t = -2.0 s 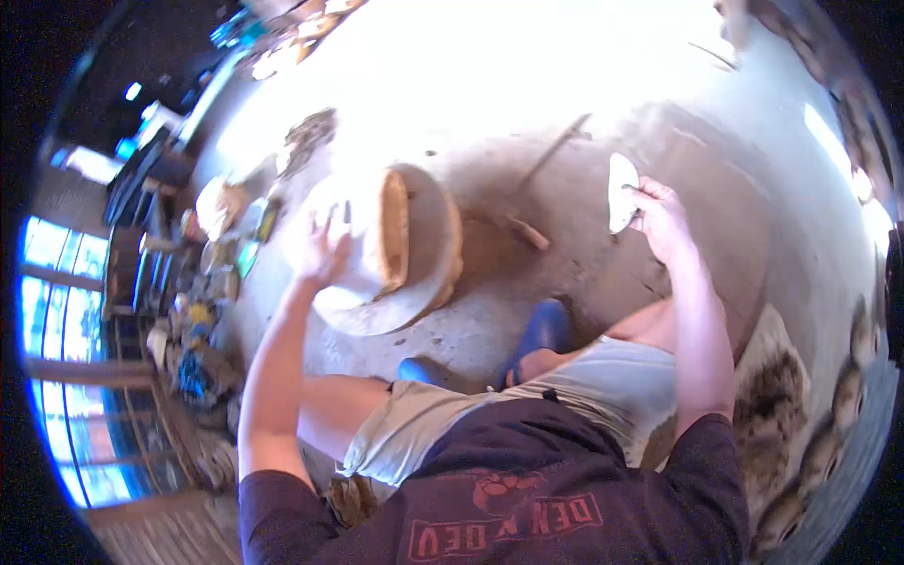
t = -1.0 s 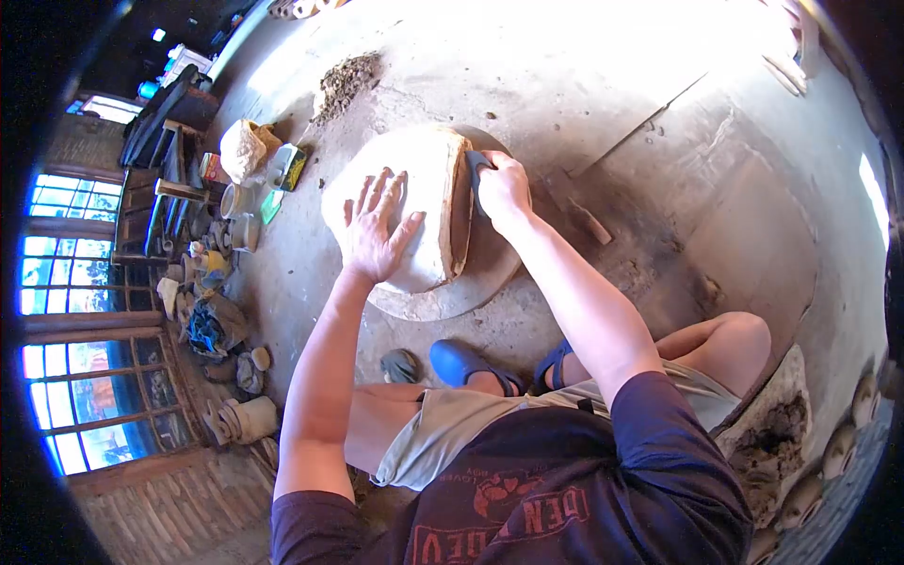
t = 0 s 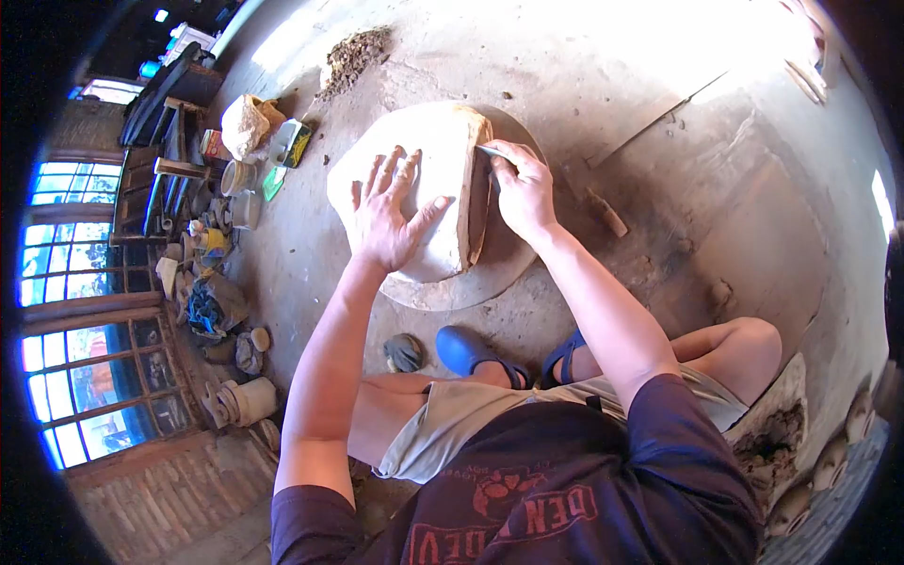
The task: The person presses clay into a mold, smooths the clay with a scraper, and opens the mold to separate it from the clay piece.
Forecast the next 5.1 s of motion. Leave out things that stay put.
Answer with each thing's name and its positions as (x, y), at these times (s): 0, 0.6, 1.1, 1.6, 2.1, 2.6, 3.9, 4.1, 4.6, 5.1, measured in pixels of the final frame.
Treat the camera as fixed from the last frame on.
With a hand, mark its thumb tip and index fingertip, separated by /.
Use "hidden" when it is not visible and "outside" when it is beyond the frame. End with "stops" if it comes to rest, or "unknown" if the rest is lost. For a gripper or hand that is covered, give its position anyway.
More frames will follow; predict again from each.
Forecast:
white and tan plaster mold: hidden hidden (433, 201) (433, 201) (433, 201) (430, 190) (414, 188) stops
light blue scraper: (490, 153) (487, 220) (519, 261) (502, 242) (532, 231) (528, 169) (497, 214) (499, 216) (490, 229) (474, 281)
small lump of brown clay: hidden hidden (526, 281) (499, 271) (414, 211) (396, 192) (403, 184) (401, 184) stops
right hand: (495, 159)/(489, 146) (494, 218)/(485, 209) (525, 252)/(513, 235) (506, 249)/(498, 232) (542, 220)/(536, 207) (528, 185)/(530, 181) (498, 223)/(489, 211) (498, 231)/(490, 211) (484, 244)/(476, 229) (475, 292)/(464, 279)

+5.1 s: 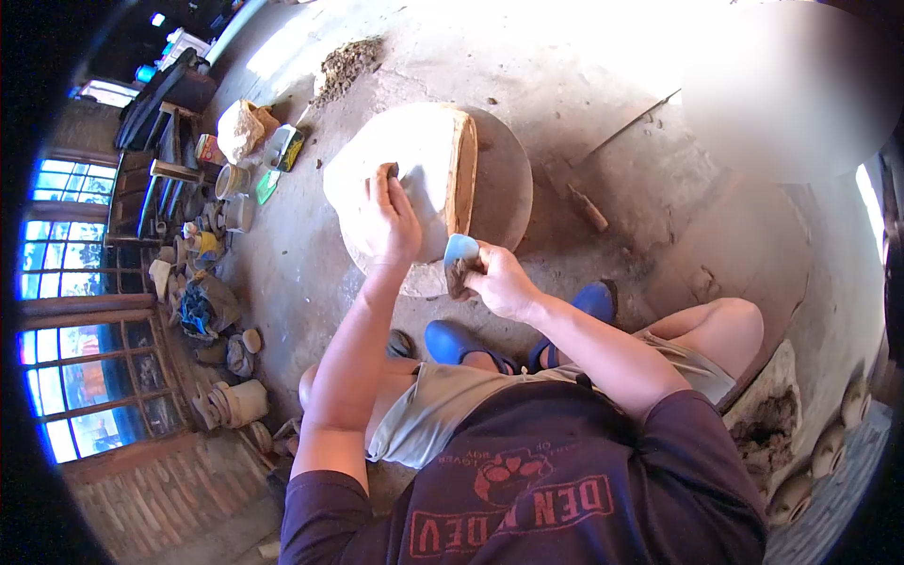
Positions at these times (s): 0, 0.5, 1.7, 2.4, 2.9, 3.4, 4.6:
light blue scraper: (460, 260) (505, 217) (491, 156) (493, 152) (469, 210) (492, 260) (462, 196)
small lump of brown clay: (388, 172) (412, 211) (385, 188) (392, 186) (396, 184) (434, 225) (389, 187)
left hand: (392, 179)/(390, 165) (423, 207)/(425, 215) (402, 185)/(385, 173) (410, 185)/(391, 172) (413, 180)/(390, 166) (462, 224)/(444, 208) (405, 184)/(396, 178)
right hand: (462, 271)/(451, 258) (496, 240)/(490, 226) (498, 153)/(497, 140) (500, 166)/(493, 146) (473, 211)/(468, 201) (485, 250)/(482, 238) (461, 203)/(459, 196)

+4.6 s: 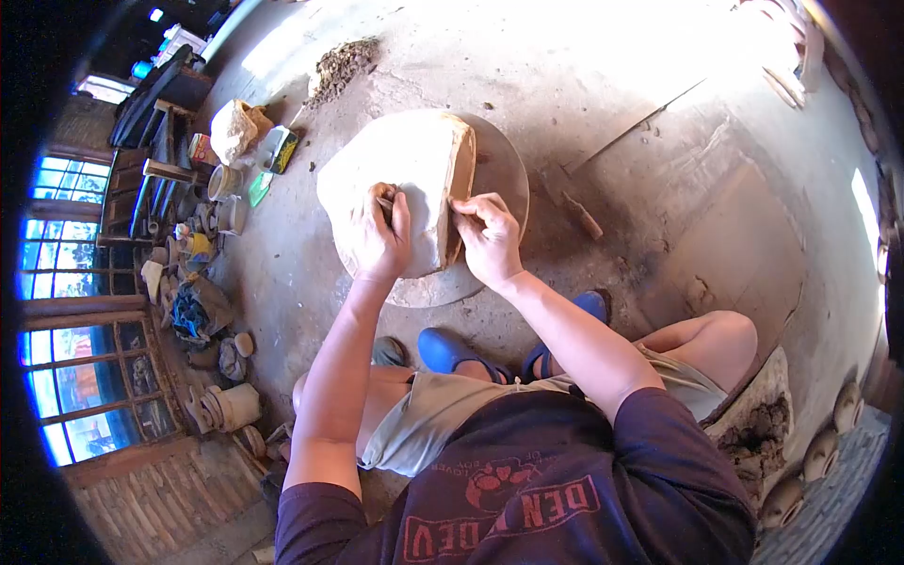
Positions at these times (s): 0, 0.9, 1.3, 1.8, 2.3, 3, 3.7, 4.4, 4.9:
light blue scraper: (459, 209) (492, 136) (479, 192) (491, 181) (500, 141) (459, 220) (490, 205) (464, 215) (494, 137)
small lump of brown clay: (384, 199) (381, 200) (384, 201) (385, 203) (386, 202) (385, 201) (409, 230) (373, 202) (373, 202)
left hand: (400, 196)/(392, 190) (395, 197)/(389, 194) (397, 198)/(388, 193) (399, 200)/(387, 193) (398, 200)/(388, 194) (398, 198)/(388, 191) (426, 227)/(426, 232) (384, 202)/(382, 195) (385, 204)/(381, 198)
right hand: (458, 216)/(456, 209) (489, 156)/(496, 152) (483, 209)/(481, 198) (467, 208)/(471, 201) (494, 159)/(499, 156) (463, 226)/(460, 217) (481, 241)/(476, 234) (469, 238)/(465, 226) (498, 158)/(506, 161)

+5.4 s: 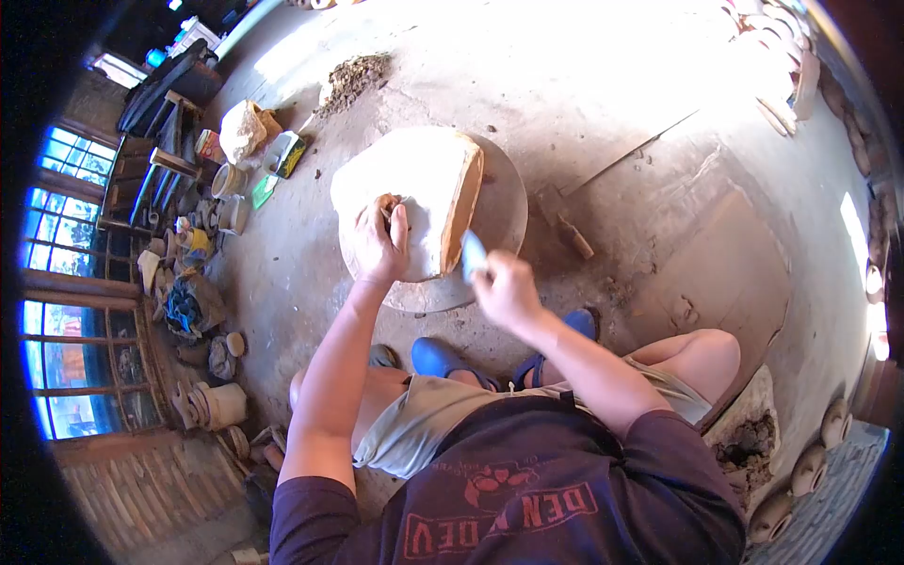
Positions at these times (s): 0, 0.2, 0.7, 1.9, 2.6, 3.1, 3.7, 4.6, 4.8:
white and tan plaster mold: (411, 198) (409, 200) (394, 209) (409, 217) (413, 205) (408, 207) (386, 175) (345, 176) (349, 175)
light blue scraper: (472, 254) (459, 245) hidden (532, 291) stops
small lump of brown clay: (388, 208) (387, 208) (420, 211) hidden hidden hidden hidden hidden hidden
left hand: (400, 207)/(395, 200) (398, 207)/(394, 201) (428, 218)/(434, 202) (457, 249)/(441, 196) (349, 217)/(341, 204) (325, 206)/(356, 199) (313, 171)/(332, 180) (381, 175)/(329, 123) (366, 187)/(349, 112)
right hand: (479, 274)/(484, 274) (461, 268)/(465, 267) (534, 261)/(523, 268) (522, 244)/(533, 254) (473, 127)/(474, 129) (471, 123)/(476, 125) (448, 97)/(453, 93) (361, 107)/(373, 111) (363, 100)/(360, 97)

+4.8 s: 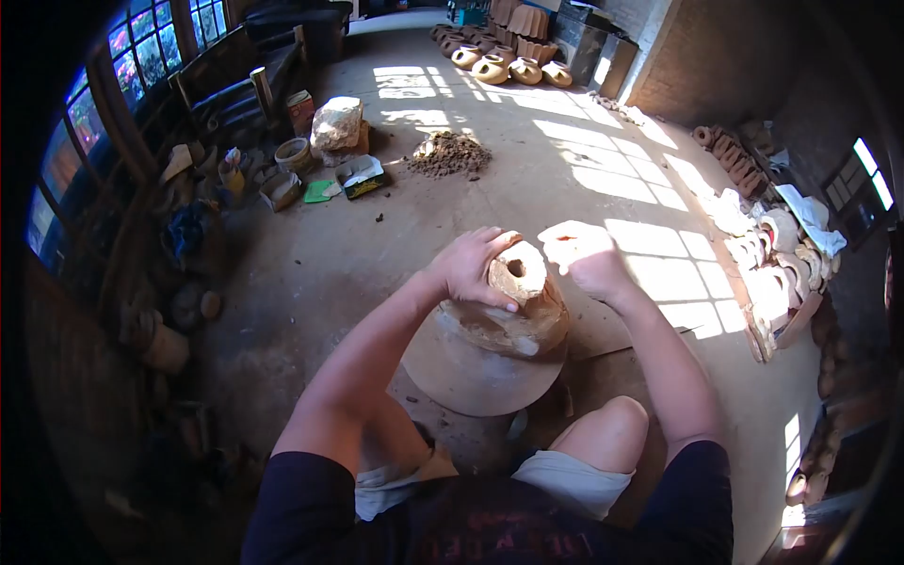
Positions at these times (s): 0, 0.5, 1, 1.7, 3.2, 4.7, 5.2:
white and tan plaster mold: (511, 299) (500, 311) (504, 311) (508, 301) (477, 308) (515, 297) (508, 303)
small lump of brown clay: hidden hidden hidden hidden (506, 383) (473, 245) (483, 288)
left hand: (513, 314)/(520, 240) (556, 336)/(483, 279) (517, 336)/(487, 256) (477, 254)/(455, 229) (520, 348)/(520, 375) (484, 251)/(474, 238) (493, 291)/(480, 274)
right hand: (553, 252)/(549, 246) (524, 295)/(530, 298) (536, 310)/(546, 296) (540, 309)/(531, 300) (527, 368)/(532, 357) (522, 310)/(522, 295) (526, 309)/(537, 294)

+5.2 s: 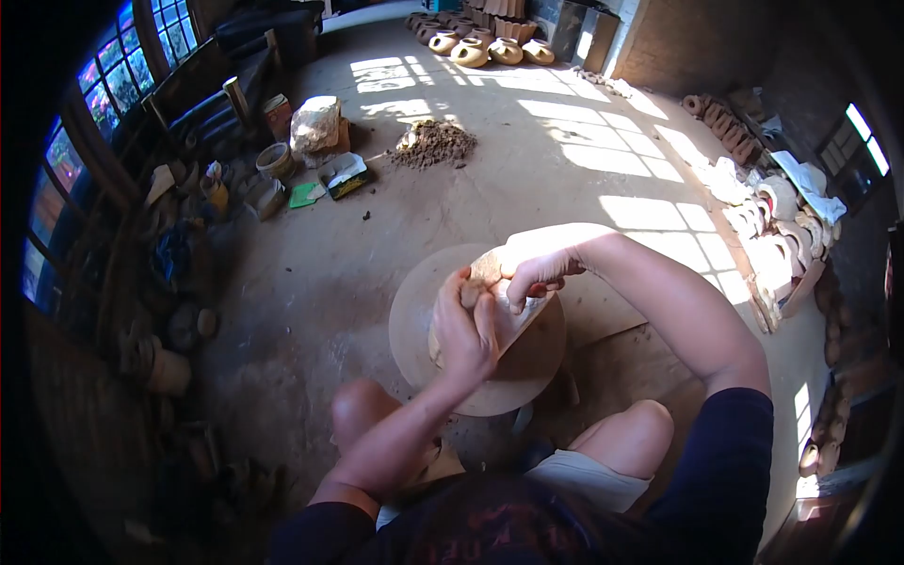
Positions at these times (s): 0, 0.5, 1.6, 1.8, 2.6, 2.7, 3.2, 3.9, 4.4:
white and tan plaster mold: (497, 308) (492, 313) (523, 307) (516, 312) (532, 273) (532, 273) (509, 309) (509, 319) (498, 312)
small lump of brown clay: (470, 291) (430, 238) (460, 272) (468, 243) (563, 344) (572, 336) (600, 314) hidden hidden
left hand: (482, 294)/(467, 276) (443, 239)/(432, 233) (470, 276)/(460, 265) (478, 242)/(476, 241) (584, 366)/(573, 354) (578, 343)/(559, 334) (499, 277)/(495, 249) (503, 277)/(514, 261) (504, 264)/(514, 255)
right hand: (518, 312)/(529, 295) (517, 313)/(527, 295) (546, 324)/(549, 307) (537, 314)/(536, 297) (571, 356)/(568, 318) (575, 346)/(577, 312) (590, 320)/(591, 301) (603, 328)/(609, 317) (773, 509)/(784, 498)

